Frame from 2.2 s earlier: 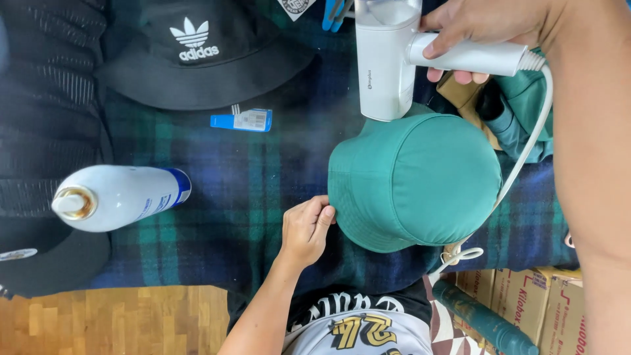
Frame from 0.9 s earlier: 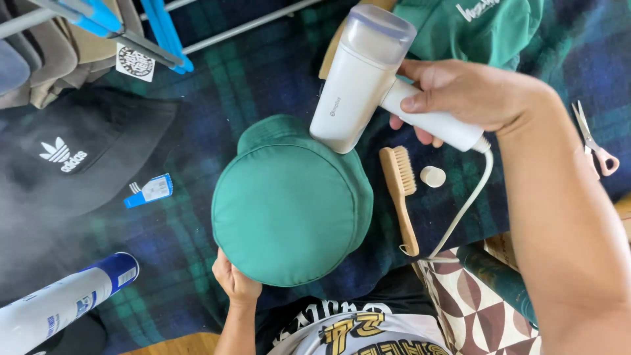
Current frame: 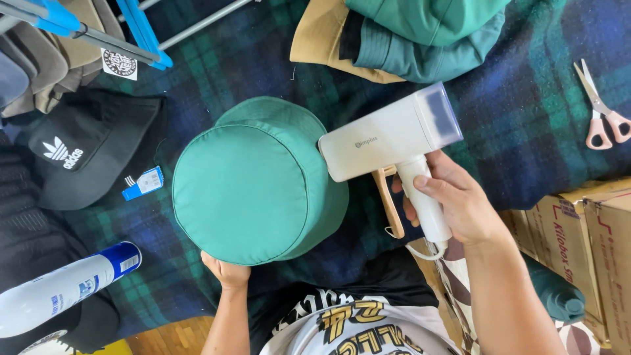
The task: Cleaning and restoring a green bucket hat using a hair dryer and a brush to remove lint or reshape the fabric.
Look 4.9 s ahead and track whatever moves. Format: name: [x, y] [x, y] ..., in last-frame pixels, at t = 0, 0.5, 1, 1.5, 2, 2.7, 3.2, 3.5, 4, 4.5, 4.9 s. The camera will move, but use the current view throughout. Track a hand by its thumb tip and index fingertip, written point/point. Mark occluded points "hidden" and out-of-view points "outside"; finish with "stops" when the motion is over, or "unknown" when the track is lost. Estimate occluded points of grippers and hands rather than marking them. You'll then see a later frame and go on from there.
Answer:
white handheld steamer: [392, 134] [395, 143] [399, 168] [397, 199] [385, 232] [306, 290] [344, 270] [392, 227] [390, 175] [379, 130] [396, 186]
left hand: [223, 243]/[234, 234] [223, 238]/[234, 233] [218, 236]/[234, 235] [212, 237]/[227, 221] [218, 229]/[233, 232] [215, 231]/[226, 238] [216, 229]/[226, 235] [217, 225]/[228, 232] [217, 225]/[227, 232] [220, 223]/[228, 228] [220, 223]/[228, 227]
right hand: [418, 178]/[402, 150] [416, 193]/[405, 152] [413, 217]/[404, 176] [399, 245]/[392, 206] [368, 273]/[370, 261] [329, 313]/[332, 295] [358, 297]/[370, 282] [382, 271]/[374, 269] [387, 216]/[381, 205] [389, 164]/[377, 166] [387, 234]/[385, 219]

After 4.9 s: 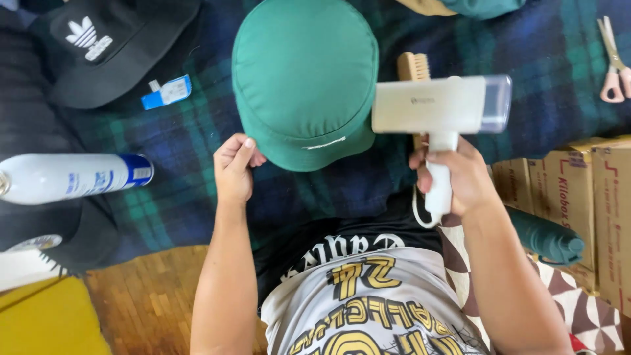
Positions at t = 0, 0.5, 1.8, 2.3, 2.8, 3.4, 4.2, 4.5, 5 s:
green bucket hat: [306, 81] [310, 85] [308, 84] [308, 84] [308, 84] [308, 81] [328, 79] [330, 76] [334, 73]
white handheld steamer: [441, 106] [393, 185] [362, 201] [491, 116] [442, 94] [449, 74] [440, 30] [453, 55] [445, 72]
left hand: [251, 140]/[258, 147] [250, 142]/[258, 149] [201, 154]/[223, 143] [211, 151]/[226, 143] [218, 148]/[231, 142] [252, 151]/[259, 157] [259, 148]/[257, 124] [258, 143]/[265, 125] [262, 141]/[269, 126]
right hand: [426, 155]/[422, 144] [403, 219]/[410, 208] [378, 232]/[390, 200] [471, 160]/[458, 150] [435, 138]/[424, 128] [441, 124]/[425, 113] [446, 65]/[433, 69] [455, 89]/[441, 92] [441, 116]/[429, 111]

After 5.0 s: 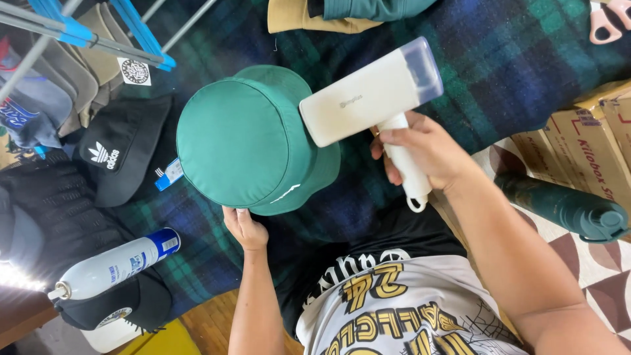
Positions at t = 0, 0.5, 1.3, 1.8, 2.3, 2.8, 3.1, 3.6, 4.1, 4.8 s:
green bucket hat: [256, 141] [255, 146] [251, 153] [253, 152] [252, 153] [251, 155] [252, 155] [254, 153] stops
white handheld steamer: [372, 94] [381, 143] [376, 189] [339, 229] [369, 193] [460, 93] [469, 54] [463, 34] stops
wooden brush: [376, 132] [376, 132] [376, 132] [376, 132] [376, 132] [376, 132] [376, 132] [376, 132] [358, 137] [364, 171]
left hand: [237, 202]/[241, 186] [238, 204]/[235, 182] [242, 208]/[248, 207] [242, 209]/[246, 201] [250, 217]/[250, 202] [267, 227]/[262, 212] [267, 227]/[261, 212] [271, 225]/[262, 213] [268, 221]/[269, 210] [215, 190]/[229, 187]
right hand: [379, 138]/[373, 132] [381, 185]/[378, 175] [368, 225]/[364, 235] [356, 263]/[361, 251] [366, 224]/[370, 246] [473, 134]/[446, 134] [484, 91]/[459, 94] [461, 69]/[463, 80] [354, 158]/[358, 142] [316, 114]/[323, 108]

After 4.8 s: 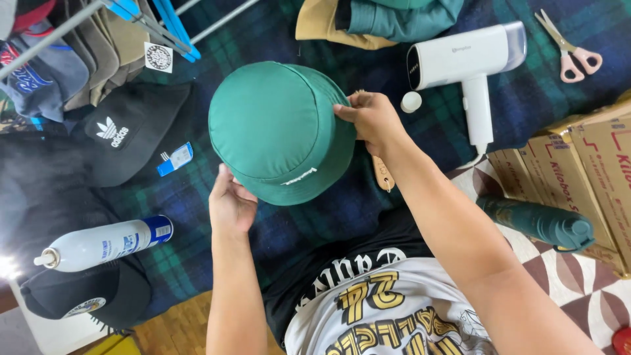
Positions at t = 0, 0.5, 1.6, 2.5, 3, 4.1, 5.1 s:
green bucket hat: [281, 132] [289, 128] [287, 129] [284, 127] [258, 136] [268, 130] [285, 128]
left hand: [225, 171]/[240, 170] [228, 148]/[227, 161] [226, 132]/[241, 144] [241, 168]/[250, 163] [201, 153]/[200, 114] [184, 152]/[187, 123] [230, 164]/[240, 159]
right hand: [336, 106]/[341, 104] [337, 90]/[341, 81] [320, 76]/[317, 76] [341, 98]/[338, 95] [307, 94]/[281, 60] [323, 65]/[313, 58] [340, 83]/[333, 102]

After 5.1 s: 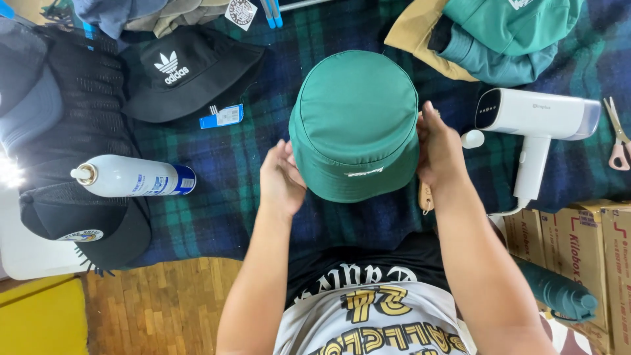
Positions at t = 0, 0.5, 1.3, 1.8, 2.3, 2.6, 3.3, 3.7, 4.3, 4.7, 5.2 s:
green bucket hat: [355, 126] [351, 121] [356, 103] [347, 136] [338, 178] [353, 238] [387, 168] [378, 153] [384, 151] [400, 143] [391, 146]
left hand: [285, 143]/[296, 141] [285, 112]/[290, 108] [217, 128]/[268, 90] [211, 128]/[257, 85] [267, 138]/[312, 97] [304, 147]/[330, 124] [369, 262]/[394, 219] [357, 299]/[375, 257] [303, 151]/[292, 134] [283, 155]/[264, 101] [268, 158]/[249, 148]
right hand: [426, 102]/[408, 116] [408, 86]/[402, 80] [451, 113]/[440, 85] [436, 166]/[425, 121] [436, 213]/[436, 144] [508, 299]/[445, 152] [470, 151]/[441, 120] [462, 124]/[453, 102] [457, 105]/[442, 87] [526, 182]/[501, 73] [463, 154]/[494, 99]

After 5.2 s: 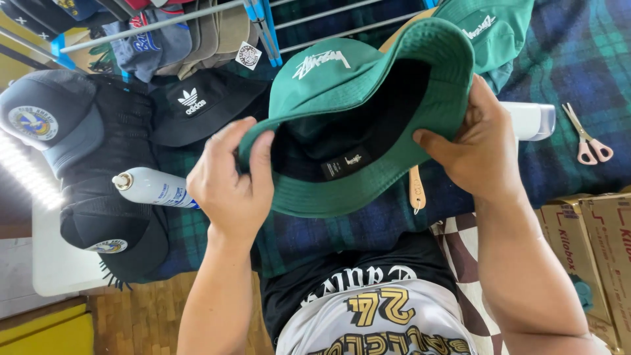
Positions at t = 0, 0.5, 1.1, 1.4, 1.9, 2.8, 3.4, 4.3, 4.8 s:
green bucket hat: [355, 120] [346, 121] [351, 120] [359, 124] [354, 108] [373, 147] [358, 156] [357, 212] [382, 158]
left hand: [265, 132]/[251, 124] [241, 122]/[232, 118] [254, 122]/[260, 119] [280, 131]/[287, 128] [297, 143]/[302, 137] [339, 199]/[336, 202] [313, 156]/[279, 128] [295, 207]/[330, 170] [277, 164]/[277, 155]
right hand: [419, 132]/[434, 87] [417, 134]/[431, 115] [406, 133]/[420, 113] [380, 141]/[411, 128] [318, 138]/[318, 143] [443, 132]/[453, 87] [388, 143]/[391, 140] [417, 161]/[388, 151] [440, 144]/[405, 129]

